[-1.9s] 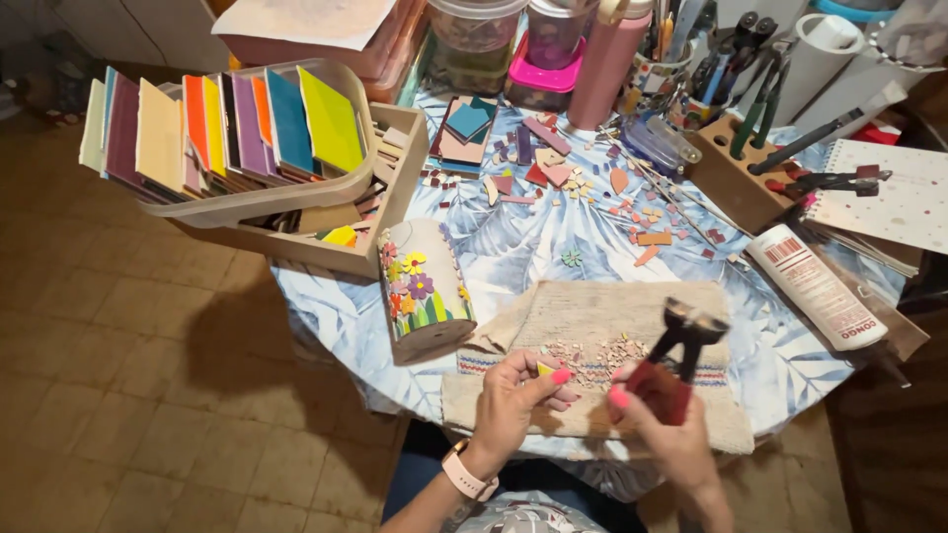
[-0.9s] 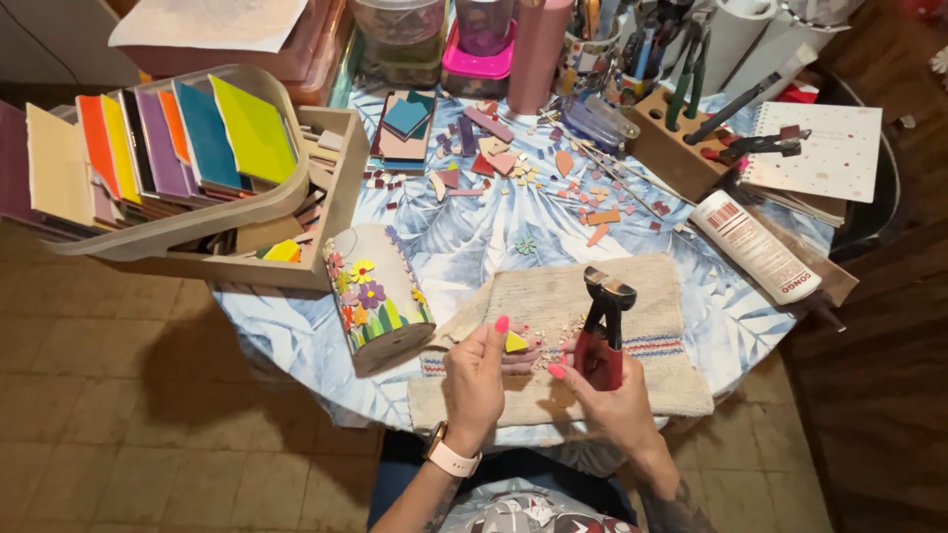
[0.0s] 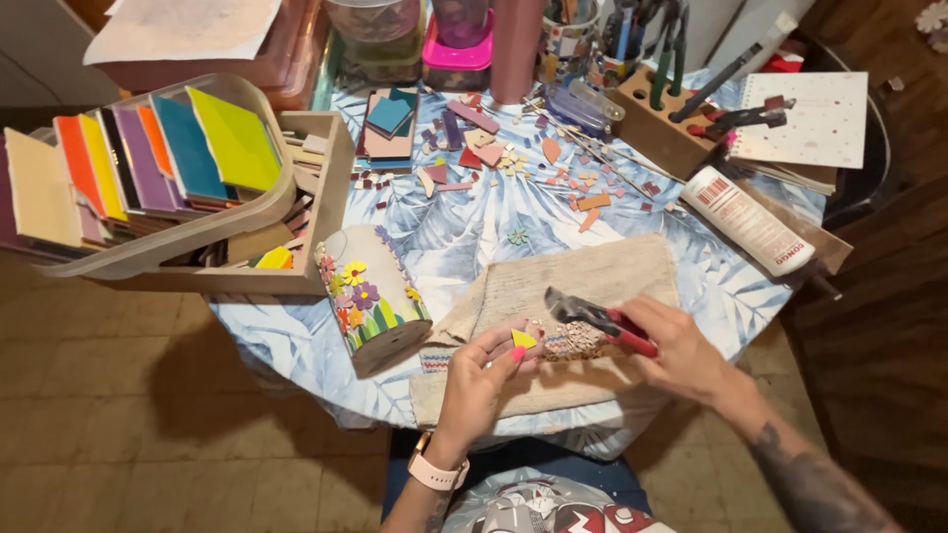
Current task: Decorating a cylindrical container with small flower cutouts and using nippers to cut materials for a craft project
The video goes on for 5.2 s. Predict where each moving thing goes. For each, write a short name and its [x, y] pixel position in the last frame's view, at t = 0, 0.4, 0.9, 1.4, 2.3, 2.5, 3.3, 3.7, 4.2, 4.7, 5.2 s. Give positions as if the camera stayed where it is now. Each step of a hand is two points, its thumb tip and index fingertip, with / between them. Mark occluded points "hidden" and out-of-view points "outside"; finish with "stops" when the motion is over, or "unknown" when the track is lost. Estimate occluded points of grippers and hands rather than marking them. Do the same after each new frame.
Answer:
red-handled tile nippers: [598, 318] [588, 324] [587, 326] [585, 329] [586, 320] [591, 296] [594, 281] [601, 292] [603, 303] [604, 295] [594, 333]
small yellow tile piece: [523, 339] [521, 331] [533, 333] [533, 335] [537, 331] [536, 332] [534, 338] [541, 335] stops
left hand: [523, 350]/[527, 322] [518, 338]/[517, 322] [531, 342]/[534, 313] [533, 345]/[537, 319] [530, 320]/[530, 343] [522, 317]/[521, 338] [523, 322]/[530, 353] [534, 328]/[544, 360] [539, 332]/[554, 351] [551, 330]/[535, 361] [530, 324]/[522, 353]
right hand: [615, 342]/[611, 323] [620, 345]/[610, 324] [621, 342]/[605, 322] [630, 342]/[611, 328] [623, 334]/[612, 317] [623, 317]/[616, 302] [551, 333]/[564, 309] [546, 356]/[567, 324] [552, 347]/[568, 324] [563, 338]/[573, 316] [617, 354]/[622, 351]

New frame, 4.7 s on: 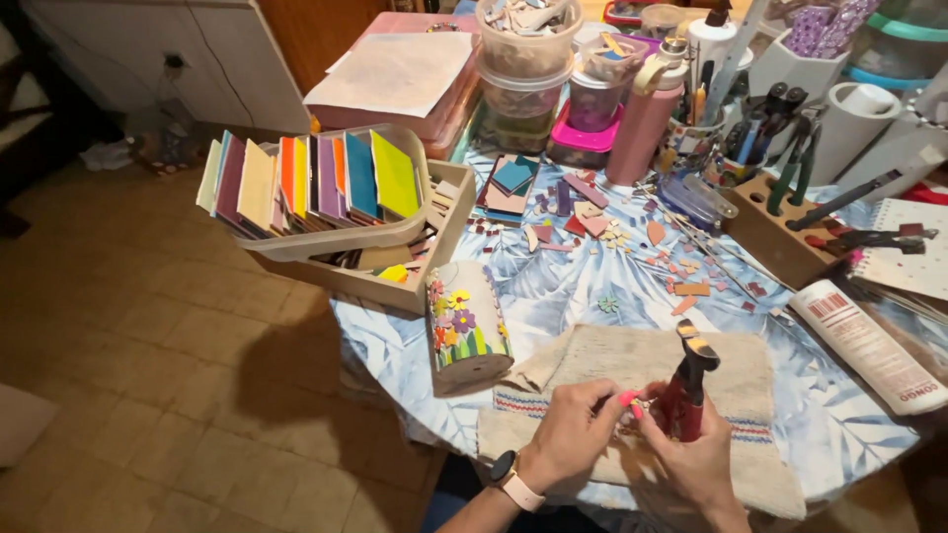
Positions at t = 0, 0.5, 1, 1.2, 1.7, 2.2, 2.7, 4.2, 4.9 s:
red-handled tile nippers: [689, 378] [671, 412] [670, 420] [669, 419] [670, 421] [677, 428] stops
left hand: [630, 394]/[608, 420] [611, 382]/[597, 408] [615, 386]/[606, 412] [618, 388]/[608, 411] [621, 388]/[606, 416] [625, 391]/[613, 408] [623, 402]/[625, 404] [625, 392]/[616, 413] [638, 394]/[624, 406]
right hand: [638, 410]/[652, 391] [693, 440]/[699, 440] [704, 442]/[697, 432] [702, 442]/[690, 427] [699, 438]/[711, 444] [710, 463]/[696, 435] [718, 474]/[697, 441] [712, 467]/[698, 435] [723, 469]/[700, 430]

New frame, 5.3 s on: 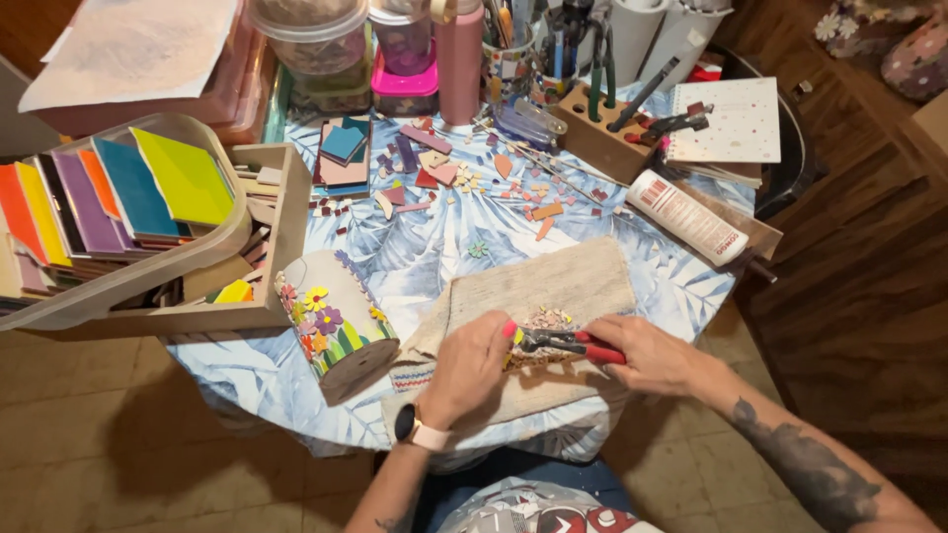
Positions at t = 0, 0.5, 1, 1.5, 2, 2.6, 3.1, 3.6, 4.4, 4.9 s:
left hand: [510, 327]/[507, 347] [510, 340]/[509, 357] [512, 338]/[515, 359] [511, 346]/[511, 354] [508, 343]/[510, 363] [510, 343]/[512, 364] [514, 342]/[513, 359] [516, 352]/[516, 357] [512, 343]/[514, 363] [514, 345]/[516, 366]

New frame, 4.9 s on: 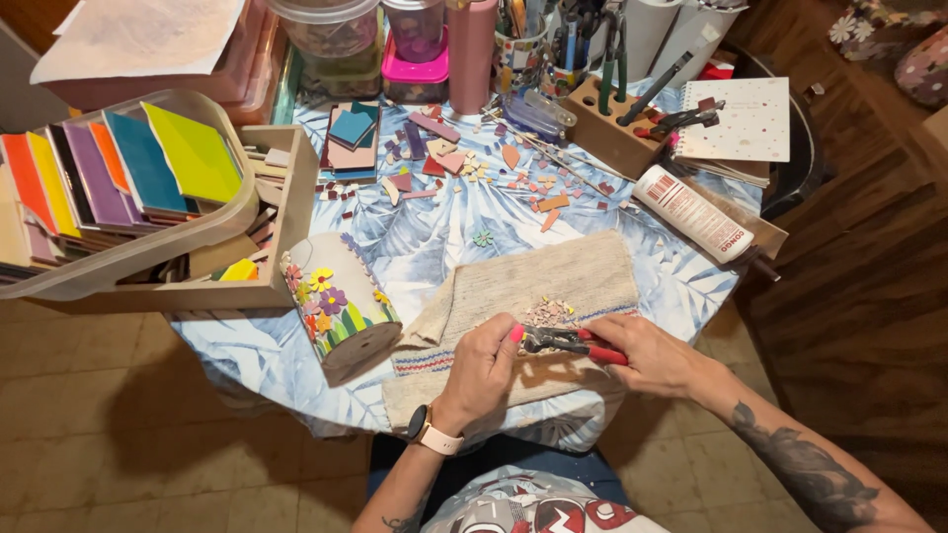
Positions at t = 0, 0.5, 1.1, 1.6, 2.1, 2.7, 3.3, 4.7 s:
red-handled tile nippers: [573, 343] [579, 347] [576, 348] [579, 348] [583, 349] [584, 341] [534, 306] [519, 322]
small yellow tile piece: [524, 336] [531, 337] [527, 334] [524, 338] [527, 340] [499, 342] [475, 345] [487, 336]
left hand: [516, 330]/[516, 351] [525, 332]/[520, 346] [519, 333]/[522, 350] [520, 329]/[505, 356] [524, 331]/[505, 352] [517, 334]/[512, 350] [469, 337]/[466, 357] [481, 330]/[467, 327]
right hand: [608, 367]/[587, 344] [615, 368]/[589, 344] [611, 377]/[590, 348] [615, 375]/[587, 339] [617, 370]/[587, 340] [611, 372]/[588, 337] [491, 358]/[492, 329] [495, 353]/[501, 321]

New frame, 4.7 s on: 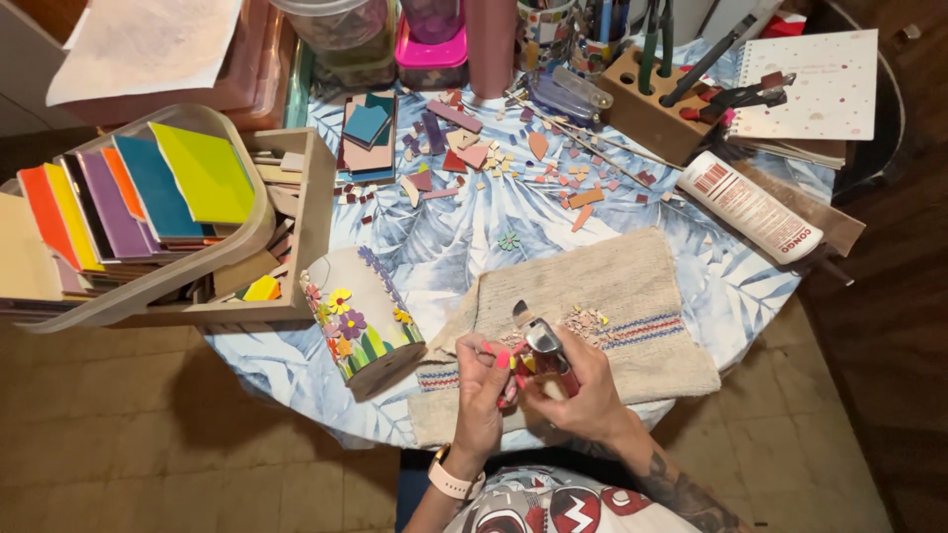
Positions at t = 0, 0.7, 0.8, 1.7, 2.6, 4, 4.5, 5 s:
red-handled tile nippers: [547, 349] [567, 345] [574, 346] [576, 328] [565, 359] [573, 360] [576, 368] [578, 371]
small yellow tile piece: [512, 361] [521, 375] [527, 378] hidden [510, 368] [520, 372] stops
left hand: [506, 356]/[492, 351] [496, 377]/[518, 382] [505, 384]/[529, 394] [496, 364]/[499, 392] [504, 360]/[496, 385] [514, 369]/[511, 383] [513, 369]/[512, 393] [514, 369]/[512, 394]
right hand: [521, 382]/[527, 348] [526, 391]/[532, 352] [528, 393]/[535, 350] [576, 372]/[576, 356] [597, 378]/[585, 359] [615, 383]/[600, 362] [613, 393]/[596, 370] [620, 394]/[620, 380]

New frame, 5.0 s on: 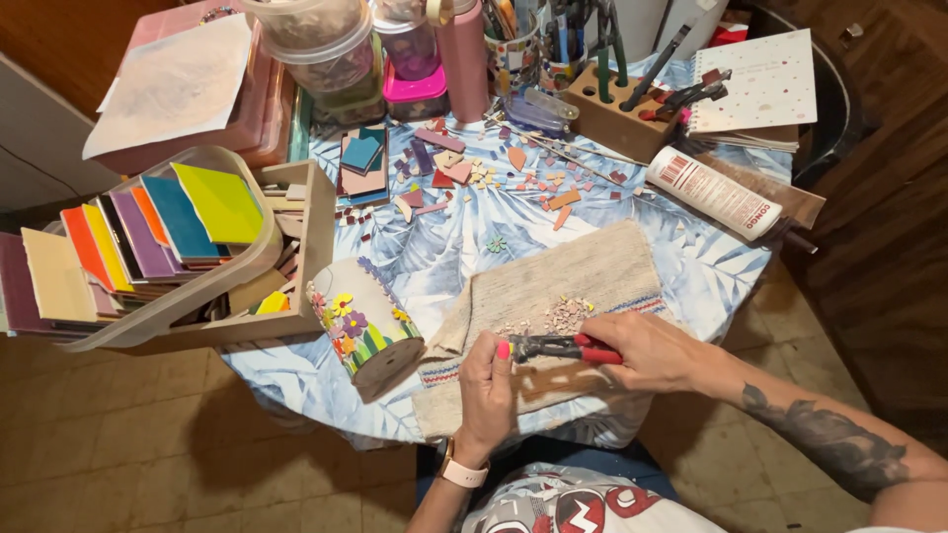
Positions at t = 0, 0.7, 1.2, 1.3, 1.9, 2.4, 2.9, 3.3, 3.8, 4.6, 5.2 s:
red-handled tile nippers: [564, 348] [568, 349] [567, 348] [567, 348] [567, 348] [570, 348] [572, 326] [500, 337] [497, 338] [504, 319] [258, 209]
left hand: [502, 344]/[502, 370] [509, 346]/[508, 369] [505, 345]/[505, 369] [507, 345]/[505, 369] [507, 345]/[506, 368] [511, 344]/[509, 369] [487, 350]/[494, 375] [422, 407]/[432, 435] [434, 410]/[438, 437] [449, 409]/[449, 432] [436, 419]/[436, 439]
right hand: [605, 365]/[603, 352] [605, 370]/[583, 340] [604, 369]/[587, 344] [602, 367]/[591, 347] [605, 370]/[584, 343] [609, 372]/[594, 351] [608, 354]/[591, 351] [524, 349]/[531, 348] [532, 355]/[526, 338] [527, 346]/[539, 333] [295, 245]/[290, 228]

